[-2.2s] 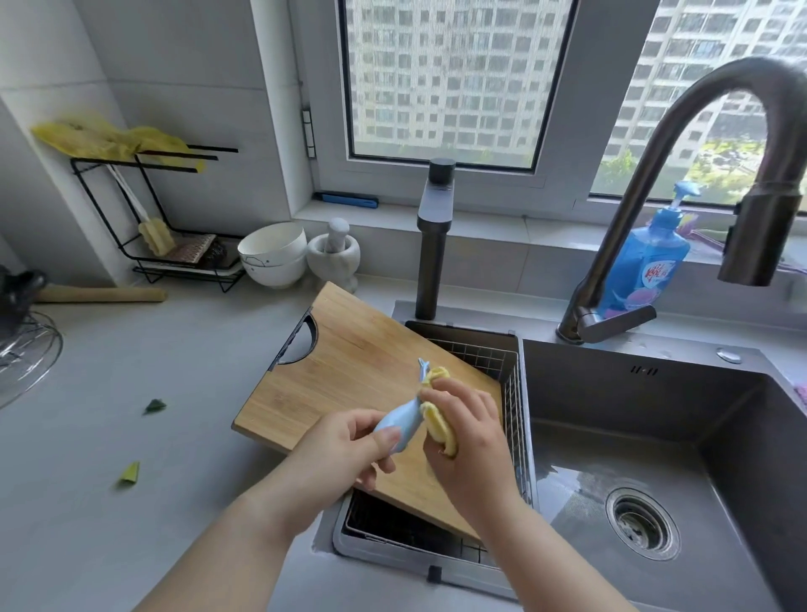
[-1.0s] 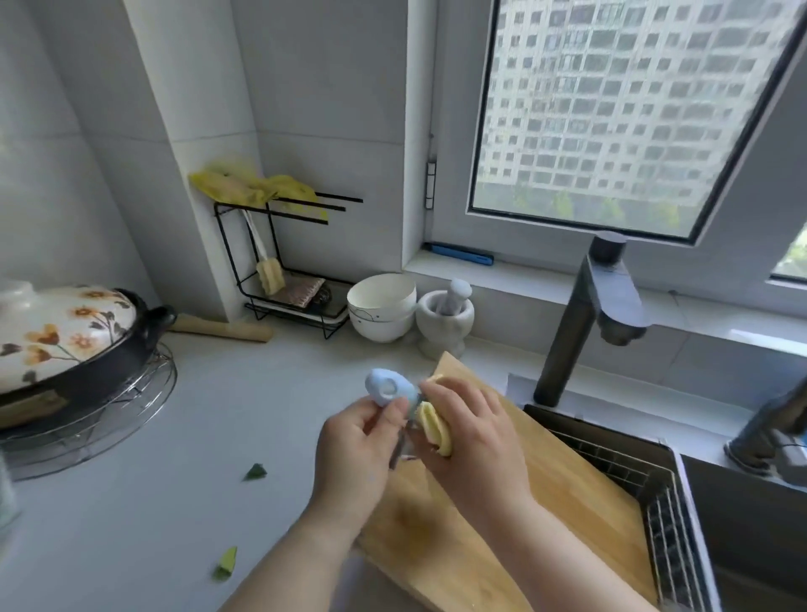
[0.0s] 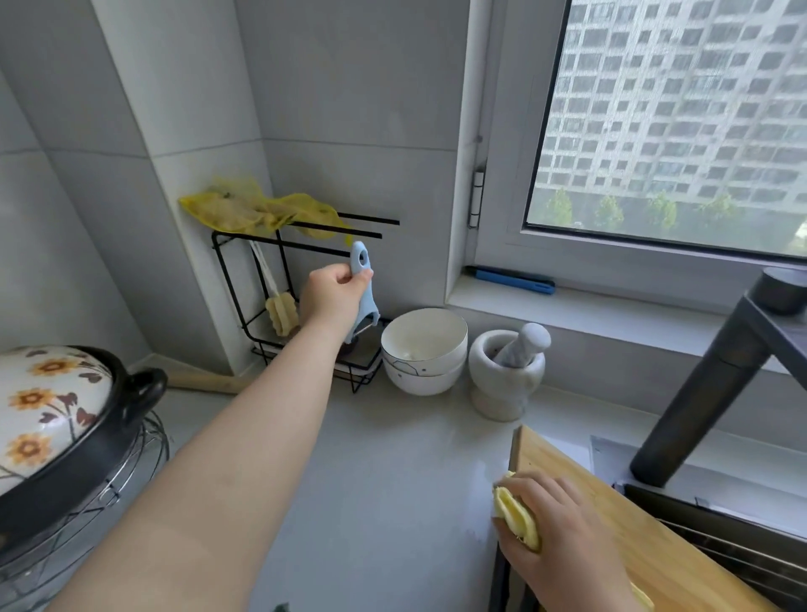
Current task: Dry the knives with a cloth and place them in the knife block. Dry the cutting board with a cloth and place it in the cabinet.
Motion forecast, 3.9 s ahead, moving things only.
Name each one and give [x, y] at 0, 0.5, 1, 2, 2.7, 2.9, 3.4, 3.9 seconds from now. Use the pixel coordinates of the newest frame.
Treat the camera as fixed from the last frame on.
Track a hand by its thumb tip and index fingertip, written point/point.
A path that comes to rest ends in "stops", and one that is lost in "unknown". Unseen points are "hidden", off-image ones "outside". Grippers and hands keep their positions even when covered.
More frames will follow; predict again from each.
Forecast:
light blue vegetable peeler: [363, 293] [298, 277] [292, 279] [292, 279] [292, 279] [292, 279] [292, 279] hidden
yellow cloth: [517, 515] [518, 514] [517, 516] outside outside hidden outside outside
bamboo cutting board with black handle: [643, 555] [643, 555] [643, 555] outside outside outside outside outside
left hand: [366, 267]/[368, 284] [296, 260]/[301, 276] [279, 277]/[242, 273] [581, 554]/[574, 589] outside outside outside outside
right hand: [484, 546]/[486, 493] [489, 529]/[488, 488] [486, 532]/[484, 491] outside outside outside outside outside

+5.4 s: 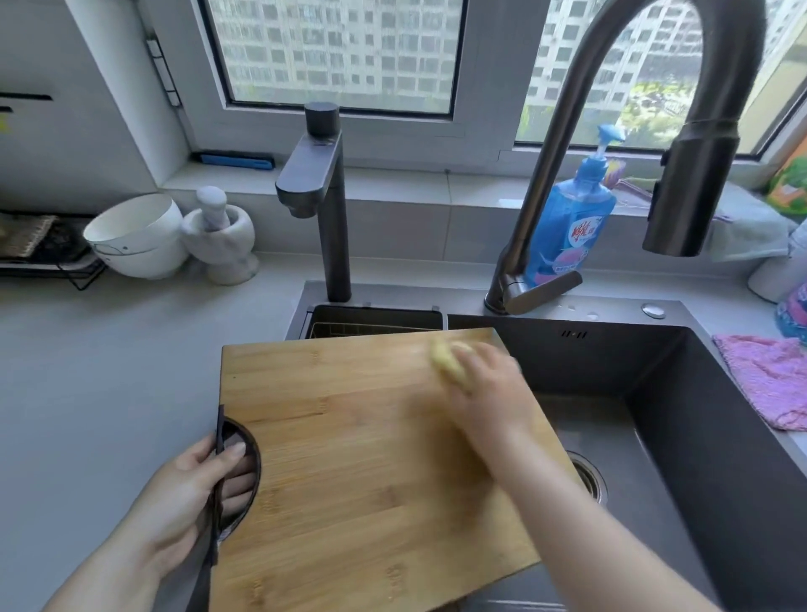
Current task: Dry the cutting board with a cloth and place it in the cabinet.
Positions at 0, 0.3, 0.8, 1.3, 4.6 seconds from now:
yellow cloth: [448, 360] [348, 389] [315, 376] [497, 391] [511, 382]
bamboo cutting board with black handle: [385, 454] [380, 475] [383, 479] [370, 483] [346, 455]
left hand: [250, 445]/[267, 435] [229, 476]/[244, 466] [227, 476]/[242, 470] [235, 473]/[243, 472] [187, 441]/[194, 431]
right hand: [441, 379]/[444, 354] [352, 395]/[347, 364] [312, 380]/[316, 353] [495, 397]/[497, 379] [491, 382]/[497, 388]

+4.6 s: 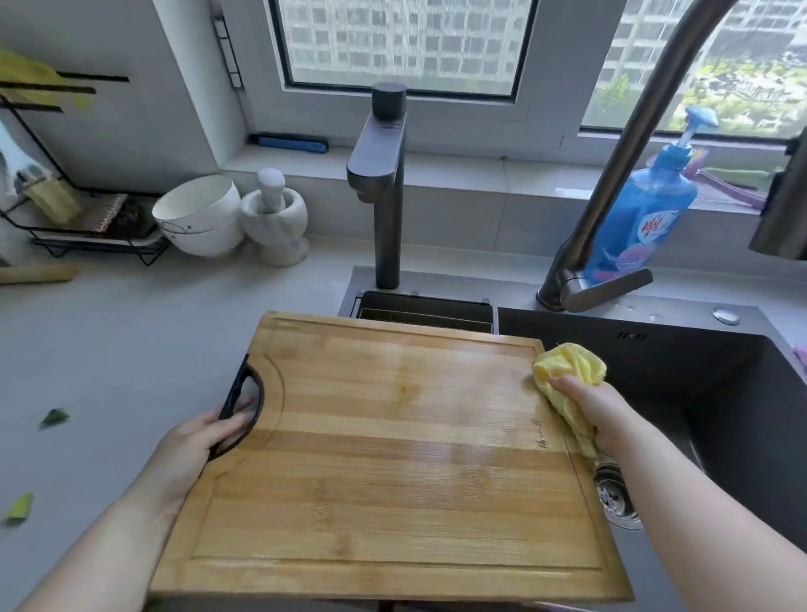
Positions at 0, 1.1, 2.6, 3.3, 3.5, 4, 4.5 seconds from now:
yellow cloth: [569, 382] [322, 493] [421, 351] [396, 326] [325, 353] [488, 378] [432, 336]
bamboo cutting board with black handle: [397, 442] [417, 446] [409, 447] [393, 445] [389, 441] [358, 458] [354, 440]
left hand: [249, 414]/[256, 406] [273, 430]/[283, 424] [270, 453]/[280, 425] [261, 456]/[270, 428] [244, 457]/[255, 431] [200, 446]/[212, 435] [222, 385]/[217, 369]
right hand: [548, 380]/[552, 388] [294, 534]/[330, 430] [432, 366]/[432, 319] [405, 333]/[410, 296] [339, 365]/[337, 325] [492, 349]/[500, 332] [429, 310]/[441, 276]

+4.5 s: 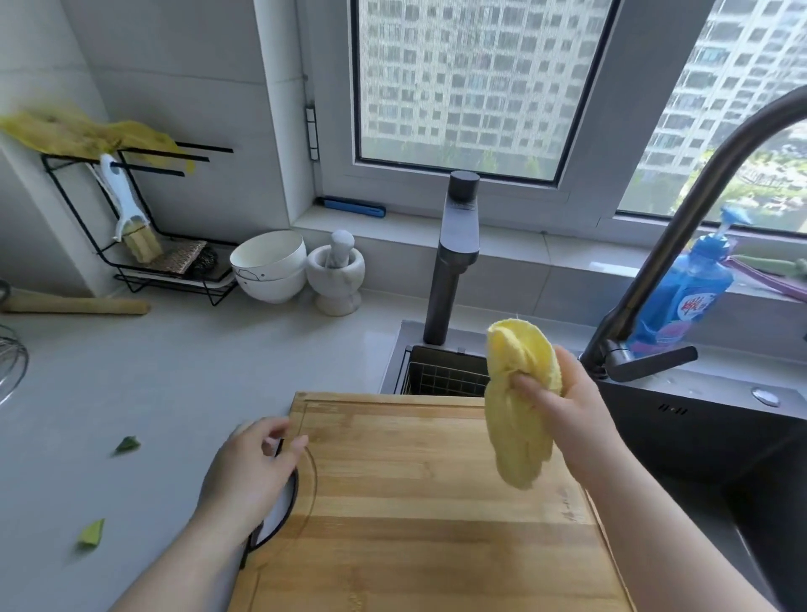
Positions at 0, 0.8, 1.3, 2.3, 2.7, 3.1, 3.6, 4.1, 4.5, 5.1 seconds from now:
yellow cloth: [520, 397] [455, 334] [455, 195] [436, 221] stops
bamboo cutting board with black handle: [429, 517] [429, 517] [429, 517] [437, 517] [426, 514] [386, 497] outside hidden hidden hidden
left hand: [302, 427]/[295, 410] [442, 296]/[452, 276] [423, 147]/[412, 143] [289, 472]/[279, 455] [272, 465]/[273, 468] [224, 456]/[226, 430] outside unknown
right hand: [504, 372]/[513, 341] [479, 409]/[451, 300] [502, 181]/[489, 188] [581, 486]/[574, 500] [586, 501]/[580, 506] [569, 479]/[565, 477] [434, 520]/[430, 508] outside outside outside

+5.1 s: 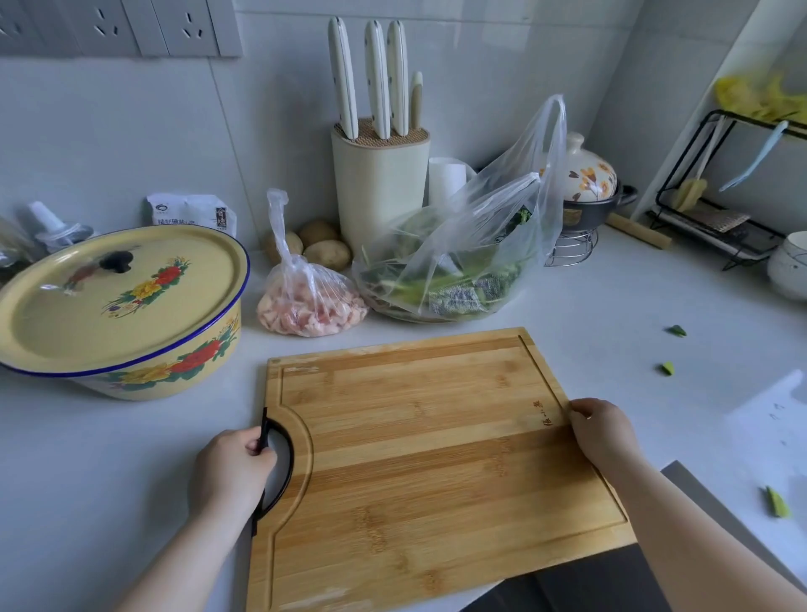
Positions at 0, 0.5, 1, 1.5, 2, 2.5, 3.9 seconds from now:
grey cabinet door: [580, 593] [580, 593] [580, 593] outside outside outside outside
left hand: [260, 449]/[264, 458] [334, 473]/[305, 439] outside/[322, 567] outside/[317, 550] outside/[361, 562] outside/[419, 563] [380, 414]/[355, 344]
right hand: [576, 409]/[568, 402] [657, 449]/[645, 420] [528, 590]/[488, 575] [492, 580]/[446, 568] outside outside [456, 538]/[497, 555]

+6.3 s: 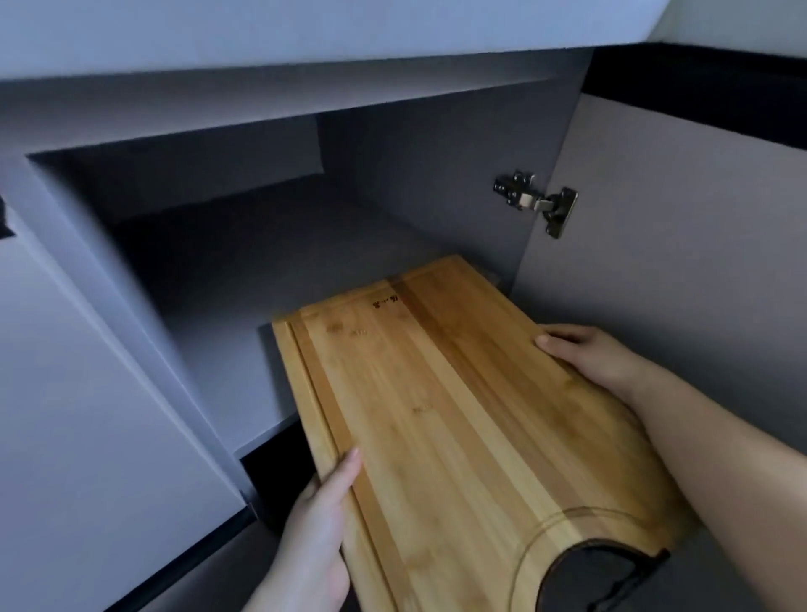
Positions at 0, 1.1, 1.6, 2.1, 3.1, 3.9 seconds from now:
bamboo cutting board with black handle: [460, 429] [410, 368] [356, 325] [322, 301] [293, 306] outside
grey cabinet door: [681, 278] [681, 278] [681, 278] [681, 278] [681, 278] outside
left hand: [364, 439]/[370, 439] [349, 373]/[354, 388] [450, 415]/[420, 344] [379, 380]/[366, 327] [324, 374]/[302, 324] outside
right hand: [528, 332]/[519, 328] [532, 443]/[528, 418] [445, 393]/[460, 370] [441, 299]/[459, 281] [471, 286]/[483, 240] outside

